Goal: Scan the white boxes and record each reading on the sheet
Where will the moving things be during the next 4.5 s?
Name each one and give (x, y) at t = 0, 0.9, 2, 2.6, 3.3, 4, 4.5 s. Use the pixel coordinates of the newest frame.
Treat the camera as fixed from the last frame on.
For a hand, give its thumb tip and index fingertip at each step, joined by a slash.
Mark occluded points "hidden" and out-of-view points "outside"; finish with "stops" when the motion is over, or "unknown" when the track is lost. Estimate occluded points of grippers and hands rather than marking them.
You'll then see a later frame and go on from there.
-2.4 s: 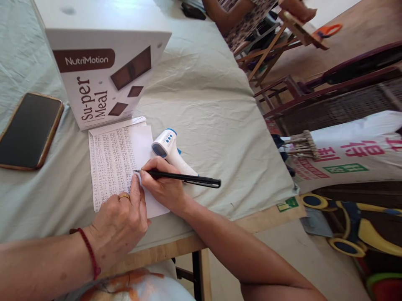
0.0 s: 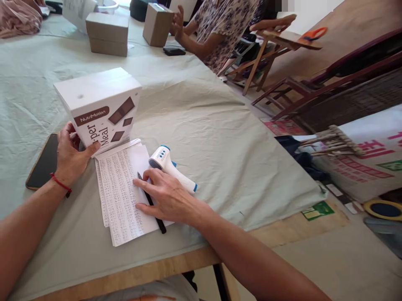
white NutriMotion Super Meal box: hidden (120, 119) (114, 125) (117, 128) (119, 129) (108, 127) (102, 122)
white and blue infrared thermometer: (172, 170) (172, 170) (149, 170) (145, 174) (145, 175) (172, 157) (169, 156)
black pen: (152, 203) (156, 211) stops
right hand: (137, 202)/(135, 184) (145, 191)/(144, 180) (143, 182)/(145, 187) (137, 182)/(139, 185) (137, 183)/(138, 185) (161, 172)/(166, 175) (164, 169)/(166, 165)

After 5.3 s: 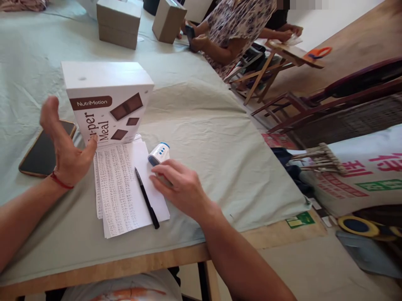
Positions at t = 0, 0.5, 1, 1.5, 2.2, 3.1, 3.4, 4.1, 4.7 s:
black pen: (147, 198) (153, 195) (176, 181) (171, 188) stops
left hand: (101, 139)/(59, 101) (129, 196)/(127, 174) (129, 201)/(127, 175) stops
right hand: (151, 175)/(150, 174) (152, 180)/(142, 176) (151, 173)/(141, 173) (140, 183)/(137, 186) stops

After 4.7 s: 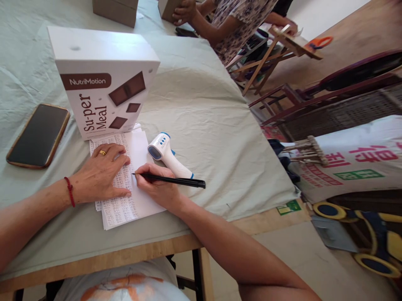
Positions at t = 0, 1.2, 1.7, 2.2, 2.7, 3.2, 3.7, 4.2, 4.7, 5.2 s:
white NutriMotion Super Meal box: (104, 82) (104, 82) (104, 82) (104, 82) (104, 82) (104, 82) (104, 82) (101, 85) (109, 83) (121, 106)
white and blue infrared thermometer: (168, 155) (168, 155) (168, 155) (168, 155) (168, 155) (168, 155) (168, 155) (163, 149) (160, 152) (149, 156)
black pen: (169, 179) (168, 179) (171, 178) (170, 179) (170, 179) (172, 178) (159, 191) (167, 197) stops
left hand: (127, 192)/(126, 165) (127, 192)/(126, 165) (128, 192)/(126, 165) (128, 192)/(127, 165) (127, 192)/(126, 165) (127, 193)/(126, 165) (128, 183)/(128, 163) (98, 121)/(73, 88) (104, 125)/(91, 112) (113, 134)/(101, 120)
right hand: (140, 175)/(137, 179) (140, 175)/(137, 179) (140, 174)/(138, 179) (141, 174)/(138, 178) (141, 174)/(139, 179) (142, 174)/(140, 178) (154, 168)/(138, 166) (163, 161)/(167, 149) (150, 170)/(151, 171) (141, 167)/(143, 170)

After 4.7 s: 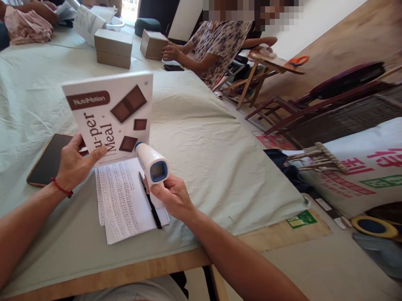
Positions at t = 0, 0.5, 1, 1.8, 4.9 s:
white NutriMotion Super Meal box: (112, 118) (122, 133) (122, 133) (120, 129) (109, 120)
white and blue infrared thermometer: (153, 170) (145, 174) (144, 173) (169, 163) (164, 173)
black pen: (150, 201) (150, 201) (150, 201) (150, 201) (170, 183)
left hand: (109, 149)/(99, 139) (116, 156)/(106, 145) stops
right hand: (147, 185)/(149, 187) (140, 183)/(143, 186) (138, 184)/(143, 184) (160, 172)/(155, 168) (146, 177)/(137, 173)

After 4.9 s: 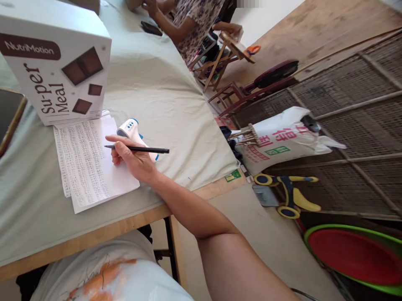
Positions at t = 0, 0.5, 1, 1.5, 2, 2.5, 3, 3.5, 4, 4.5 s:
black pen: (138, 149) (139, 153) (137, 158) (136, 161) (135, 161) (135, 161) (136, 161) (139, 159) (136, 162) (136, 163)
right hand: (113, 144)/(104, 142) (109, 159)/(112, 159) (110, 159)/(114, 163) (109, 162)/(112, 166) (109, 161)/(111, 165) (109, 161)/(112, 165) (110, 161)/(112, 166) (111, 160)/(113, 164) (108, 162)/(112, 166) (108, 162)/(112, 166)

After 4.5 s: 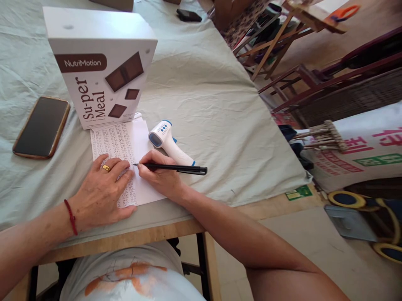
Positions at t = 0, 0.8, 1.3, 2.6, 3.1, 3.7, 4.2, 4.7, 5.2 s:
white NutriMotion Super Meal box: (100, 67) (100, 67) (100, 67) hidden (92, 77) (102, 91) (104, 95) (104, 96) (98, 93)
white and blue infrared thermometer: (168, 142) (168, 142) (168, 142) (168, 142) (164, 138) (153, 145) (140, 146) (141, 147) (180, 131)
black pen: (171, 167) (172, 167) (175, 164) (158, 174) (162, 188) stops
right hand: (140, 164)/(144, 169) (142, 164)/(146, 168) (144, 163)/(147, 167) (148, 163)/(139, 153) (164, 148)/(163, 134) (148, 156)/(150, 162) (134, 157)/(139, 162) (136, 157)/(138, 162) (169, 148)/(158, 147)

